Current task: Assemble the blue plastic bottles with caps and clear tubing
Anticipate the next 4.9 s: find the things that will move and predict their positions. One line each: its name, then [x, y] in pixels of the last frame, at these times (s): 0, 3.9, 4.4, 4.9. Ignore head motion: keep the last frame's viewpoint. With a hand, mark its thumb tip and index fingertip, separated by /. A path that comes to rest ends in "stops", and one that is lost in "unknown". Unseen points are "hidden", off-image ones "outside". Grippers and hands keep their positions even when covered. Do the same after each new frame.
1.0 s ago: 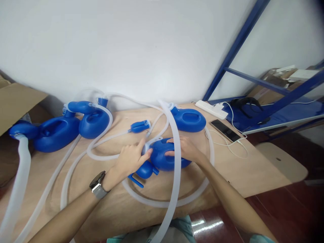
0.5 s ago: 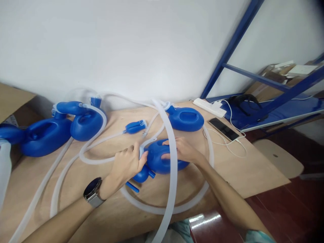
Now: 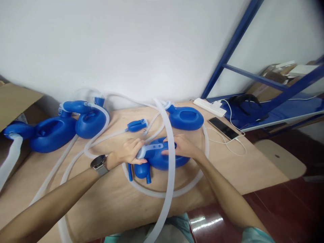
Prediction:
white screw cap with strap: [141, 153] [148, 145] [146, 144] [134, 147]
left hand: [146, 160]/[143, 146] [148, 145]/[143, 148] [151, 148]/[153, 142] [122, 158]/[124, 144]

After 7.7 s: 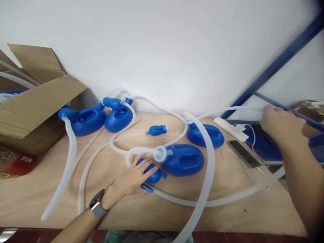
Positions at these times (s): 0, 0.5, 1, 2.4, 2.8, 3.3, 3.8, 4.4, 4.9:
blue bottle with handle and white rim: [152, 173] [153, 171] [152, 171] [159, 167] [163, 166] [165, 133] [169, 128] [171, 128] [172, 128]
clear corrugated tubing: [246, 192] hidden hidden [245, 209] [264, 207] [266, 170] [241, 155] [236, 155] [247, 159]
left hand: [149, 190]/[159, 166] [157, 190]/[157, 150] [161, 190]/[161, 146] [158, 179]/[159, 148] [160, 184]/[166, 147] [163, 156]/[160, 121] [165, 148]/[168, 121] [168, 146]/[173, 124] [170, 152]/[170, 118]

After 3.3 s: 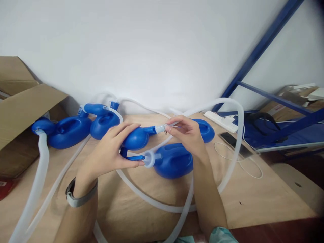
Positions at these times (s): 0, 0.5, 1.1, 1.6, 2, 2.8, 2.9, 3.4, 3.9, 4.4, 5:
blue bottle with handle and white rim: [135, 139] [138, 137] [139, 138] [140, 136] [139, 133] [134, 135] [133, 134] [143, 144] [154, 150] [154, 152] [133, 140]
clear corrugated tubing: [226, 178] [220, 165] [214, 164] [223, 170] [216, 169] [218, 150] [220, 144] [212, 161] [222, 169] [220, 169] [223, 175]
left hand: [145, 161]/[141, 124] [148, 152]/[147, 124] [150, 150]/[151, 126] [153, 156]/[147, 120] [129, 130]/[133, 120] [128, 132]/[127, 125] [126, 132]/[126, 125] [135, 136]/[135, 129] [153, 158]/[140, 140] [144, 163]/[148, 148] [133, 150]/[123, 126]
right hand: [165, 126]/[167, 125] [162, 131]/[165, 130] [161, 132]/[166, 132] [164, 130]/[166, 127] [171, 125]/[174, 122] [167, 131]/[166, 126] [171, 131]/[170, 127] [176, 127]/[174, 139] [185, 126]/[185, 144] [178, 129]/[188, 151] [177, 130]/[170, 124]

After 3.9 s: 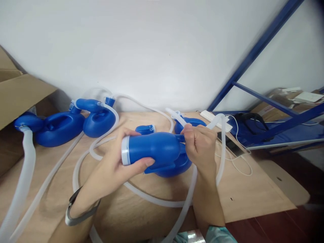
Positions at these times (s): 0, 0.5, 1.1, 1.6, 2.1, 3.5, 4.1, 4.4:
blue bottle with handle and white rim: [153, 149] [153, 152] [131, 139] [133, 143] [134, 143] hidden [124, 140] [126, 139]
clear corrugated tubing: [221, 169] [220, 169] [223, 175] [229, 171] [229, 171] [236, 185] [234, 184] [238, 183]
left hand: [152, 158]/[138, 139] [142, 163]/[147, 148] [131, 149]/[120, 124] [133, 156]/[125, 129] [133, 153]/[128, 129] unknown
right hand: [186, 126]/[184, 143] [179, 128]/[187, 150] [177, 129]/[169, 122] [173, 141]/[171, 140] [167, 142]/[168, 133] [181, 128]/[172, 112] [177, 134]/[160, 135] [171, 131]/[161, 135]

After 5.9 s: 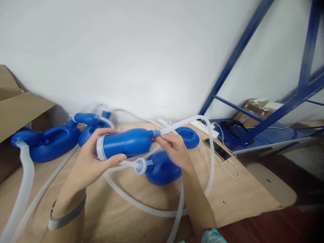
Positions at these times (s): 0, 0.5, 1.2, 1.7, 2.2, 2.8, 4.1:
blue bottle with handle and white rim: [127, 144] [116, 144] [97, 144] [156, 136] [199, 158] [204, 157] [156, 175]
clear corrugated tubing: [210, 182] [200, 191] [186, 204] [208, 203] [191, 203] [191, 195] [199, 193]
clear corrugated tubing: [180, 210] [180, 210] [180, 210] [180, 210] outside outside outside
right hand: [154, 137]/[149, 142] [167, 166]/[162, 151] [201, 166]/[205, 153] [188, 192]/[182, 180] [196, 178]/[202, 174] [202, 166]/[207, 147] [198, 159]/[200, 154]

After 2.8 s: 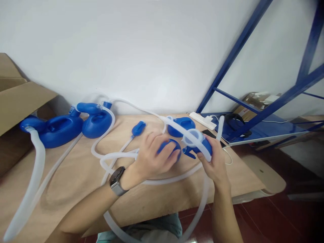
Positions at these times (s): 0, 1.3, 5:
blue bottle with handle and white rim: [199, 143] [154, 157] hidden
clear corrugated tubing: [185, 175] [193, 176] hidden
clear corrugated tubing: [201, 209] [217, 215] [203, 213]
left hand: [178, 152]/[178, 144] [155, 162]/[149, 151] unknown
right hand: [197, 151]/[202, 134] [194, 147]/[196, 143] [180, 140]/[175, 136]

